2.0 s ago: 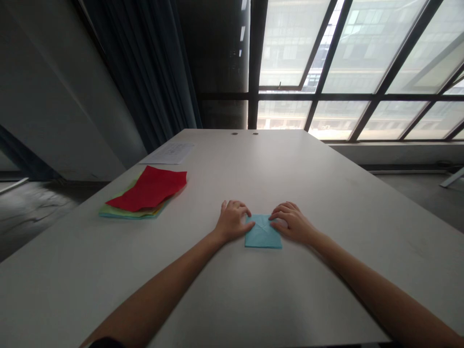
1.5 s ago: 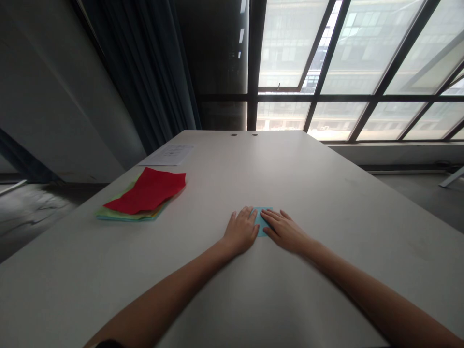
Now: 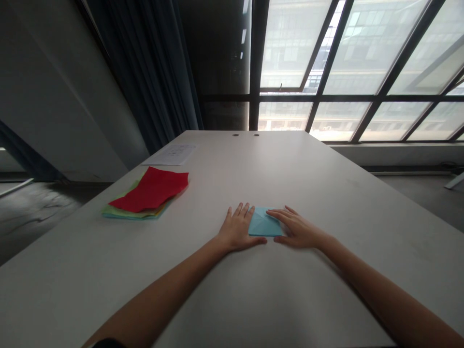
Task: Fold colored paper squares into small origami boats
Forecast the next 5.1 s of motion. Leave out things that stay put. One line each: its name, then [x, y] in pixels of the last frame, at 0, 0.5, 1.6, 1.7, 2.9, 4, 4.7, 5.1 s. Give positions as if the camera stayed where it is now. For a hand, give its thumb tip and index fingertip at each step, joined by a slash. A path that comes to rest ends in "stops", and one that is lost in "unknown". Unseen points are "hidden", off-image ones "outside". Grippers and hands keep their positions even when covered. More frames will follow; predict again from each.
light blue paper square: [265, 222] [265, 223] [277, 213] [277, 209] [262, 203] [269, 218] [267, 210] [267, 215]
right hand: [277, 241]/[267, 213] [280, 227]/[270, 214] [286, 210]/[285, 206] [287, 211]/[285, 206] [291, 202]/[288, 197] [292, 209]/[290, 200] [298, 210]/[295, 209] [301, 209]/[295, 210]

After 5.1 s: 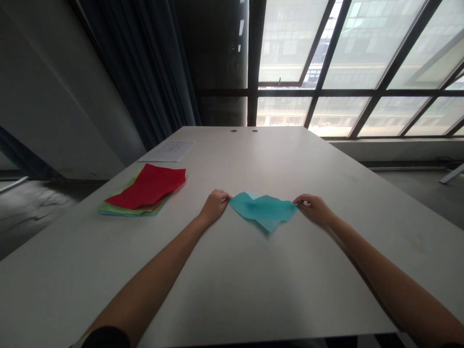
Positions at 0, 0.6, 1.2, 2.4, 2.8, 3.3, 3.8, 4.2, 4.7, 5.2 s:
light blue paper square: [264, 210] [265, 215] [263, 217] [264, 217] [265, 217] [268, 218] [264, 211] [259, 209] [261, 211] [264, 206]
left hand: [228, 200]/[234, 201] [239, 206]/[238, 203] [267, 228]/[259, 206] [260, 235]/[242, 200] [256, 237]/[240, 202] [265, 240]/[266, 214] [255, 199]/[254, 204] [233, 190]/[232, 195] [230, 205]/[230, 201] [228, 202]/[228, 202]
right hand: [299, 204]/[293, 204] [291, 207]/[289, 207] [270, 226]/[266, 207] [279, 230]/[282, 200] [286, 226]/[289, 199] [282, 222]/[282, 198] [279, 217]/[275, 216] [280, 217]/[273, 211] [285, 211]/[284, 194] [293, 203]/[290, 201]

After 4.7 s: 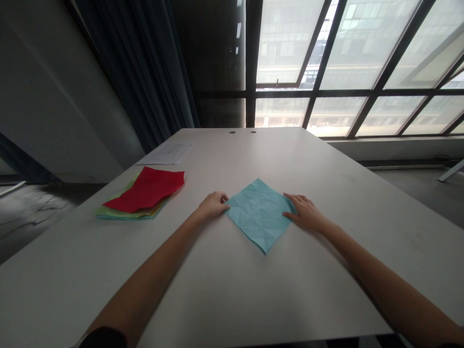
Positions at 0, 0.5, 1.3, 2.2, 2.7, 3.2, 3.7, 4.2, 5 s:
light blue paper square: [260, 213] [263, 208] [263, 222] [264, 224] [262, 224] [261, 224] [261, 219] [263, 220] [267, 221]
left hand: [229, 207]/[229, 203] [227, 205]/[227, 204] [231, 208]/[240, 211] [264, 229]/[263, 212] [260, 231]/[241, 204] [254, 236]/[232, 204] [244, 230]/[238, 203] [243, 224]/[243, 209] [247, 233]/[247, 220]
right hand: [284, 213]/[283, 195] [292, 205]/[289, 202] [297, 209]/[287, 212] [271, 222]/[265, 213] [273, 226]/[272, 205] [275, 226]/[279, 203] [279, 226]/[277, 199] [283, 224]/[276, 205] [288, 203]/[288, 210]

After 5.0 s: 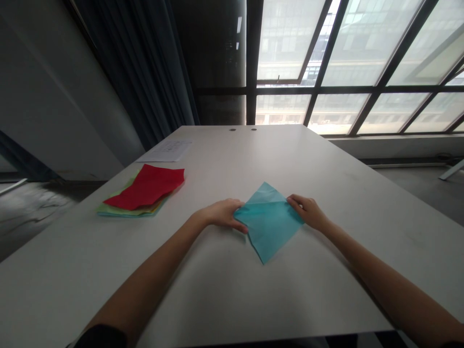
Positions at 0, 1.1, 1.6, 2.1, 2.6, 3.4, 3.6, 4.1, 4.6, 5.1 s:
light blue paper square: [268, 218] [264, 195] [263, 202] [263, 213] [264, 213] [274, 219] [273, 219] [266, 221] [268, 207] [267, 204]
left hand: [247, 231]/[247, 217] [239, 184]/[243, 197] [240, 190]/[242, 187] [245, 197]/[247, 198] [243, 196]/[248, 194] [254, 203]/[256, 199] [254, 203]/[256, 200] [261, 211]/[258, 211] [254, 205]/[252, 207] [245, 203]/[243, 201]
right hand: [288, 201]/[288, 207] [285, 204]/[284, 201] [292, 198]/[288, 197] [288, 202]/[284, 198] [292, 197]/[290, 194] [281, 215]/[279, 206] [280, 213]/[279, 209] [284, 209]/[283, 207] [284, 207]/[282, 206] [286, 207]/[285, 198]

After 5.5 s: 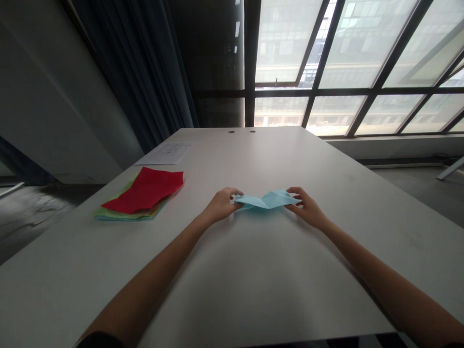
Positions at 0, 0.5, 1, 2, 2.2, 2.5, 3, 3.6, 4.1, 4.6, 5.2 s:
light blue paper square: [266, 202] [268, 205] [265, 208] [266, 214] [264, 215] [263, 206] [265, 210] [265, 217] [266, 218] [268, 217] [270, 221]
left hand: [246, 204]/[244, 197] [248, 203]/[247, 196] [242, 202]/[246, 195] [248, 204]/[251, 195] [251, 202]/[253, 195] [252, 200]/[253, 191] [257, 205]/[256, 194] [262, 206]/[259, 199] [262, 208]/[259, 200] [261, 205]/[259, 198] [265, 210]/[264, 202]
right hand: [286, 205]/[288, 193] [287, 204]/[288, 190] [289, 205]/[288, 185] [288, 205]/[284, 194] [286, 206]/[282, 198] [286, 202]/[283, 196] [283, 206]/[281, 199] [279, 208]/[278, 203] [277, 210]/[273, 202] [282, 205]/[281, 202] [279, 205]/[280, 202]

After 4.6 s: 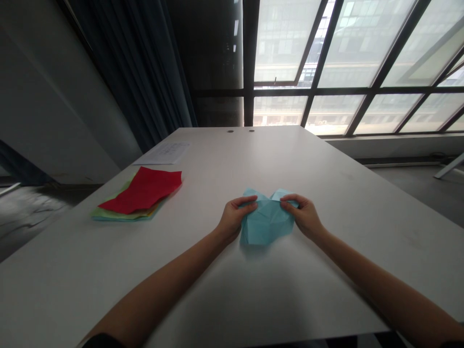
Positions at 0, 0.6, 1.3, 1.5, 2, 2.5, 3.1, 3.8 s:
light blue paper square: [266, 217] [268, 222] [271, 227] [269, 219] [262, 225] [262, 230] [265, 231] [271, 231]
left hand: [259, 205]/[257, 198] [263, 210]/[262, 202] [259, 205]/[256, 201] [256, 202]/[252, 199] [261, 209]/[257, 205] [262, 213]/[261, 207] [261, 213]/[262, 206] [266, 217]/[266, 210]
right hand: [280, 205]/[279, 201] [278, 205]/[278, 202] [284, 210]/[283, 209] [288, 204]/[285, 201] [281, 213]/[279, 211] [282, 218]/[279, 217] [282, 215]/[276, 212] [281, 216]/[274, 213]

